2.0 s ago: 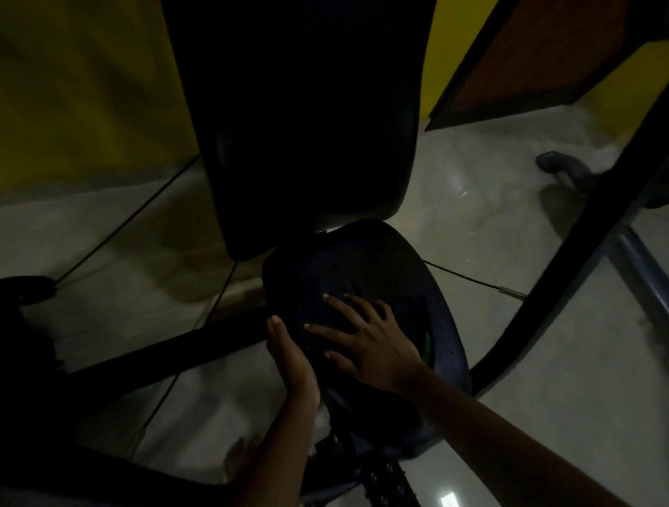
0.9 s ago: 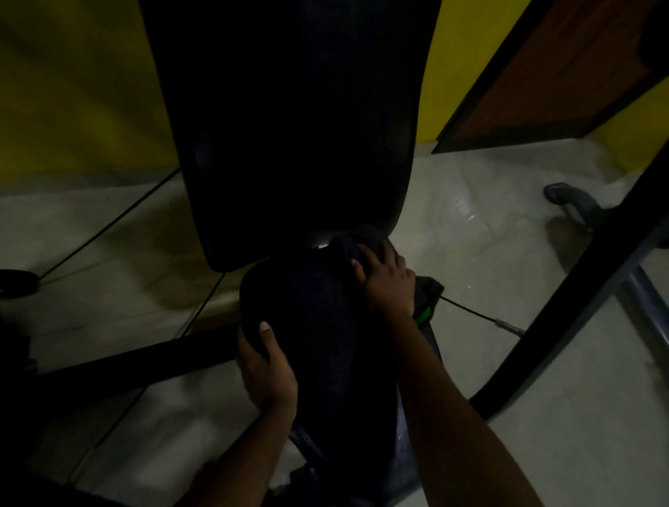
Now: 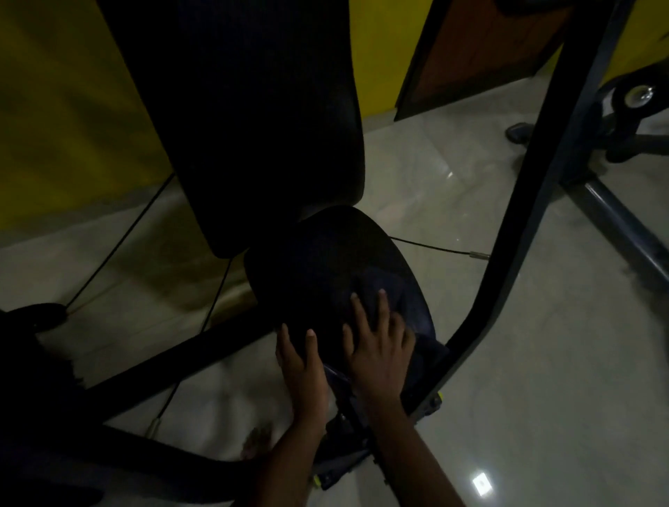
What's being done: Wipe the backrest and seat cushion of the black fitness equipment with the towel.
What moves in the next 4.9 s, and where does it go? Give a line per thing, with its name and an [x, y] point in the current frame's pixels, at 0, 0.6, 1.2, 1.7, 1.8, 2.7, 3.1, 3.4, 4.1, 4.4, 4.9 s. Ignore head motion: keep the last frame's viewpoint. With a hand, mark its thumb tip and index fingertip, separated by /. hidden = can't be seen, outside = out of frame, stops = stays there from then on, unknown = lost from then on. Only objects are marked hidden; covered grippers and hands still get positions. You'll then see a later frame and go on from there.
dark towel with green trim: [392, 329] [411, 266] [397, 239] [397, 244] [407, 264] [392, 365] [381, 362] [367, 352] [282, 276] [281, 254] [331, 232]
left hand: [310, 331]/[284, 319] [356, 271]/[343, 249] [353, 272]/[345, 248] [353, 273]/[344, 248] [353, 271]/[343, 247] [356, 313]/[357, 283] [315, 330]/[330, 298] [285, 348]/[276, 326] [254, 317]/[262, 316] [256, 290]/[264, 295] [261, 287]/[256, 299]
right hand: [348, 331]/[359, 305] [382, 250]/[387, 231] [381, 234]/[384, 216] [384, 235]/[389, 222] [396, 251]/[402, 238] [363, 349]/[405, 345] [339, 368]/[351, 333] [326, 385]/[308, 344] [249, 304]/[246, 289] [248, 281]/[243, 267] [307, 234]/[310, 214]

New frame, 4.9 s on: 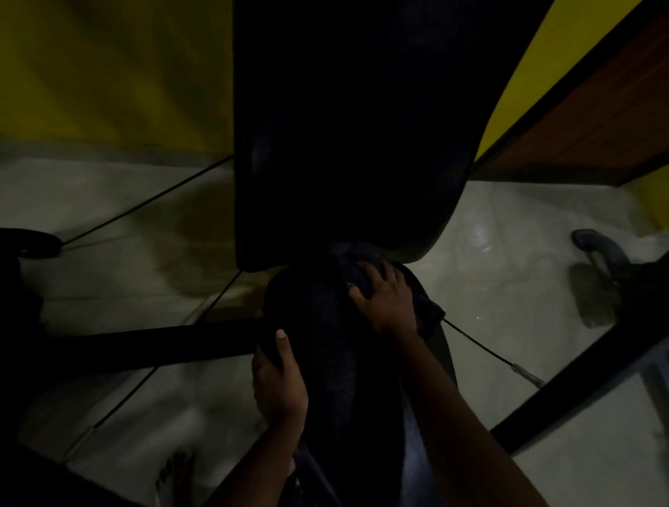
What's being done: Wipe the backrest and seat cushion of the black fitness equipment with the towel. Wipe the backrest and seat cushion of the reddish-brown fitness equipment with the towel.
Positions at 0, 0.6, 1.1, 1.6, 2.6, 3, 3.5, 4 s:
dark towel with green trim: [376, 293] [332, 430] hidden hidden hidden hidden hidden hidden
left hand: [273, 333]/[260, 336] [226, 415]/[225, 389] unknown
right hand: [348, 285]/[359, 261] [294, 424]/[313, 369] unknown

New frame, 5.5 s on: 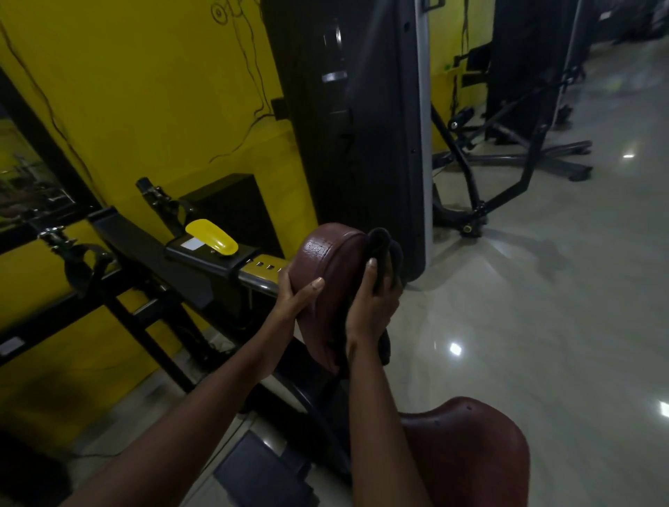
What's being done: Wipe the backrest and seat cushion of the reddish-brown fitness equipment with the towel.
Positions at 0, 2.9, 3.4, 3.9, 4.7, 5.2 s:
dark towel with green trim: [384, 274] [355, 418] [330, 432] [304, 290] [328, 338] [342, 387]
left hand: [327, 286]/[304, 251] [320, 333]/[284, 286] [310, 374]/[302, 360] [308, 248]/[262, 257] [283, 322]/[297, 328] [290, 368]/[299, 372]
right hand: [374, 259]/[386, 251] [354, 369]/[369, 346] [308, 384]/[286, 365] [302, 261]/[306, 262] [298, 254]/[289, 258] [303, 260]/[287, 260]

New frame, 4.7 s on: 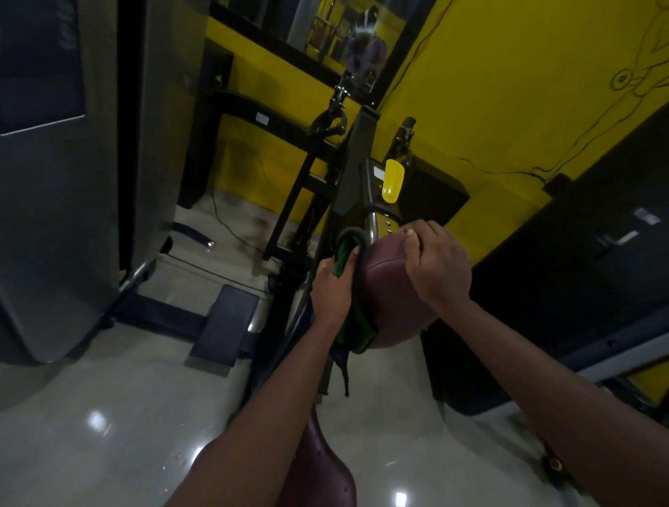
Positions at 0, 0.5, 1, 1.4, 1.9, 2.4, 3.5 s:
dark towel with green trim: [353, 298] [319, 330] [284, 423] outside [238, 496] [270, 457] [307, 481]
left hand: [350, 252]/[351, 269] [318, 277]/[318, 290] [299, 347]/[311, 369] [264, 439]/[292, 456] [180, 473]/[183, 471] [209, 436]/[208, 440] [223, 440]/[206, 440]
right hand: [412, 229]/[405, 231] [408, 234]/[402, 228] [310, 386]/[310, 354] [259, 456]/[276, 424] [202, 490]/[222, 447] [253, 440]/[260, 414] [276, 465]/[304, 447]

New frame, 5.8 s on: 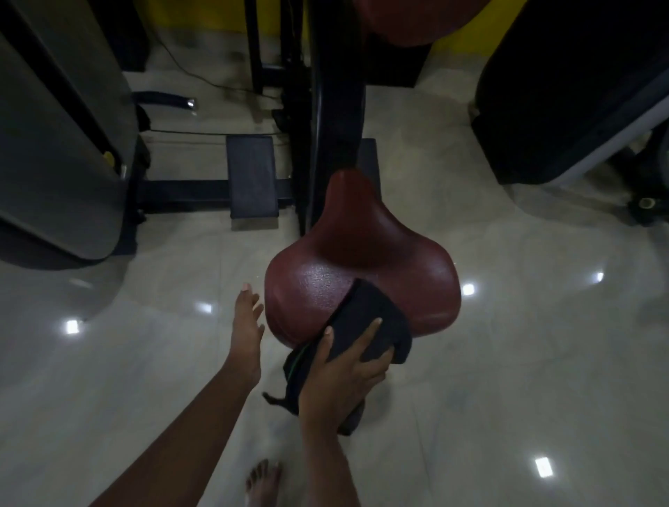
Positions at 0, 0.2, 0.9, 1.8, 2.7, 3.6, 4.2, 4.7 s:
dark towel with green trim: hidden [313, 328] [295, 267] [357, 259] outside outside outside outside

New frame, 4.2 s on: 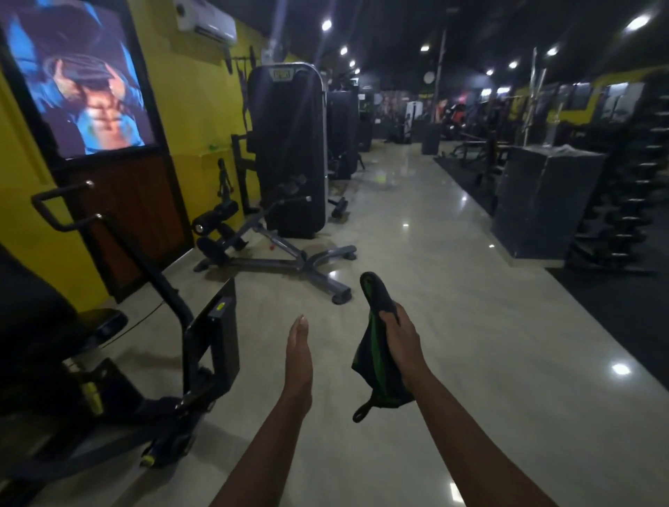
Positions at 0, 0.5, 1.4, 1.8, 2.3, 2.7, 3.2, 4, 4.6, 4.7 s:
dark towel with green trim: [378, 345] [377, 233] [413, 181] [415, 165] [411, 154] [397, 149] [379, 145] [346, 140] [322, 139] [318, 138]
left hand: [305, 314]/[302, 308] [341, 214]/[341, 217] [396, 165]/[395, 167] [402, 153]/[401, 155] [399, 146]/[398, 148] [387, 142]/[386, 143] [369, 138]/[367, 139] [338, 134]/[336, 135] [317, 135]/[314, 137] [314, 136]/[311, 138]
right hand: [383, 307]/[379, 297] [379, 215]/[378, 214] [415, 168]/[416, 169] [417, 156]/[417, 156] [412, 148]/[412, 148] [398, 143]/[397, 144] [378, 139]/[377, 139] [345, 136]/[343, 136] [321, 136]/[319, 135] [317, 135]/[315, 134]

